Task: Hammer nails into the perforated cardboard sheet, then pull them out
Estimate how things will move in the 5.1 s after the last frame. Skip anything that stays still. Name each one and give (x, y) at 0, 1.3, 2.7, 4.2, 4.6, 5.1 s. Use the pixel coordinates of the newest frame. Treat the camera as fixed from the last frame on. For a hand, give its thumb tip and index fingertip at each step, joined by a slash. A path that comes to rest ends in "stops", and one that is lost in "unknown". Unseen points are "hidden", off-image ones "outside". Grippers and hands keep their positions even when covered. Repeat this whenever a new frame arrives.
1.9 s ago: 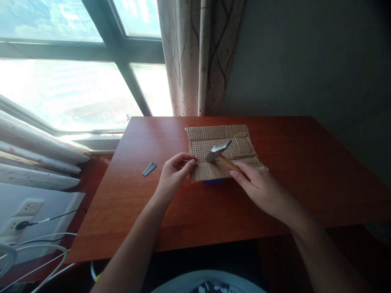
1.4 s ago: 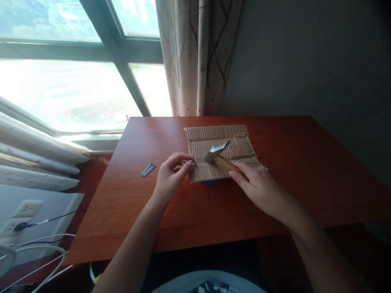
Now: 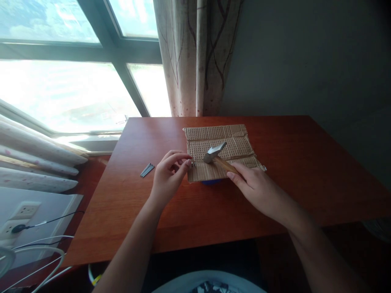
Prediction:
left hand: (192, 162)/(192, 161) (194, 165)/(195, 164) (144, 162)/(146, 159) (196, 161)/(195, 158) stops

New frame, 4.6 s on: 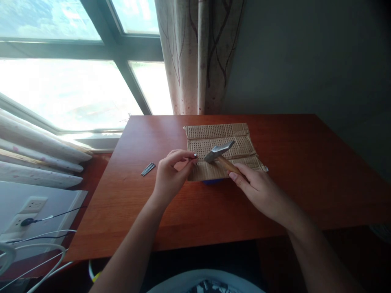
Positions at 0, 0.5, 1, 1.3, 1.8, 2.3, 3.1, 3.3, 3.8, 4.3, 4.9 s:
hammer with wooden handle: (225, 160) (224, 160) (223, 160) (223, 157) (221, 154) (216, 152) stops
right hand: (231, 174)/(229, 180) (230, 174)/(229, 181) (230, 174)/(230, 181) (230, 171)/(229, 178) (227, 168)/(235, 181) (226, 165)/(231, 176) stops

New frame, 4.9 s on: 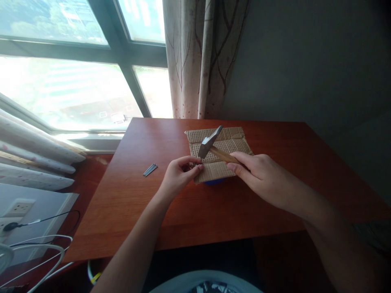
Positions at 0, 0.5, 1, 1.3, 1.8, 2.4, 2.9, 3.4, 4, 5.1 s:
hammer with wooden handle: (221, 153) (224, 148) (220, 153) (219, 156) (219, 156) (219, 158) (219, 157) (217, 163) (228, 154) (331, 159)
left hand: (205, 166)/(201, 165) (204, 167)/(201, 166) (204, 168)/(202, 167) (204, 168)/(202, 167) (198, 162)/(192, 169) (199, 162)/(191, 175) (199, 163)/(192, 175) (199, 163)/(192, 175) (198, 162)/(190, 175) (157, 169)/(154, 170)
right hand: (229, 164)/(234, 175) (231, 161)/(235, 171) (229, 165)/(231, 174) (228, 167)/(228, 176) (228, 167)/(228, 176) (227, 168)/(231, 179) (226, 168)/(230, 178) (225, 171)/(227, 181) (233, 167)/(237, 176) (306, 160)/(306, 167)

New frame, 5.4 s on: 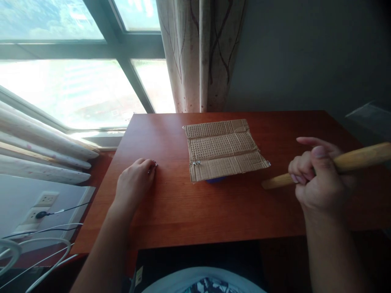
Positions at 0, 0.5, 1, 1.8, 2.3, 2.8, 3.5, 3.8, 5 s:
hammer with wooden handle: (351, 159) (340, 156) (341, 156) (341, 157) (342, 157) (270, 150) (219, 148) (219, 149) (219, 152)
steel nail: (155, 166) (165, 160) (199, 155) (198, 156) (200, 156) (199, 157) (200, 160) stops
left hand: (154, 167)/(154, 167) (168, 163)/(164, 161) (198, 157)/(198, 155) (198, 159)/(197, 156) (199, 159)/(199, 156) (198, 160)/(199, 158) (199, 162)/(201, 160) (199, 161)/(200, 159) (195, 160)/(194, 157)
right hand: (313, 149)/(300, 142) (299, 149)/(287, 159) (298, 150)/(287, 159) (300, 149)/(288, 159) (300, 149)/(289, 160) (259, 160)/(260, 163) (228, 159)/(243, 173) (228, 160)/(243, 173) (229, 163)/(242, 176)

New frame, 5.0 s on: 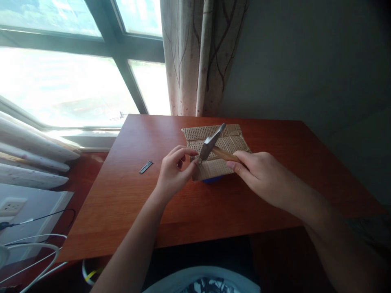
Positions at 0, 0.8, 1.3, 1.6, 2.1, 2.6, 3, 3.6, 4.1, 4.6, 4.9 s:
hammer with wooden handle: (220, 153) (217, 155) (216, 155) (215, 156) (231, 151) (329, 151) (312, 152) (314, 158) (313, 158) stops
steel nail: hidden hidden hidden hidden hidden hidden (147, 166) (162, 153) (201, 155) stops
left hand: (195, 160)/(195, 158) (194, 159)/(189, 171) (194, 159)/(188, 170) (193, 159)/(187, 170) (189, 157)/(187, 168) (146, 165)/(145, 165) (147, 165)/(145, 167) (164, 153)/(161, 151) (201, 158)/(200, 157) stops
right hand: (229, 163)/(240, 174) (225, 164)/(235, 174) (224, 165)/(233, 175) (223, 166)/(232, 176) (231, 163)/(243, 175) (315, 134)/(300, 154) (288, 143)/(282, 159) (286, 154)/(285, 168) (284, 155)/(280, 170) stops

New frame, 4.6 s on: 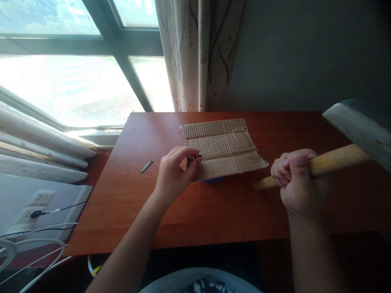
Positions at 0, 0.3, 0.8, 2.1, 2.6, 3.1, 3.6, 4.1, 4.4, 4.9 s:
hammer with wooden handle: (335, 160) (333, 160) (324, 159) (220, 150) (224, 147) (221, 152) (226, 148) (219, 157) (220, 157) (216, 159)
left hand: (198, 158)/(198, 157) (198, 159)/(198, 158) (198, 160)/(198, 158) (198, 161)/(200, 161) (198, 161)/(200, 161) (198, 165)/(199, 156) (192, 157)/(186, 172) stops
right hand: (294, 156)/(290, 172) (292, 156)/(287, 172) (283, 156)/(279, 171) (228, 162)/(244, 172) (228, 161)/(245, 172) (230, 165)/(242, 176) (229, 162)/(245, 175) (226, 166)/(238, 176) (224, 168)/(236, 178) (222, 170)/(232, 179)

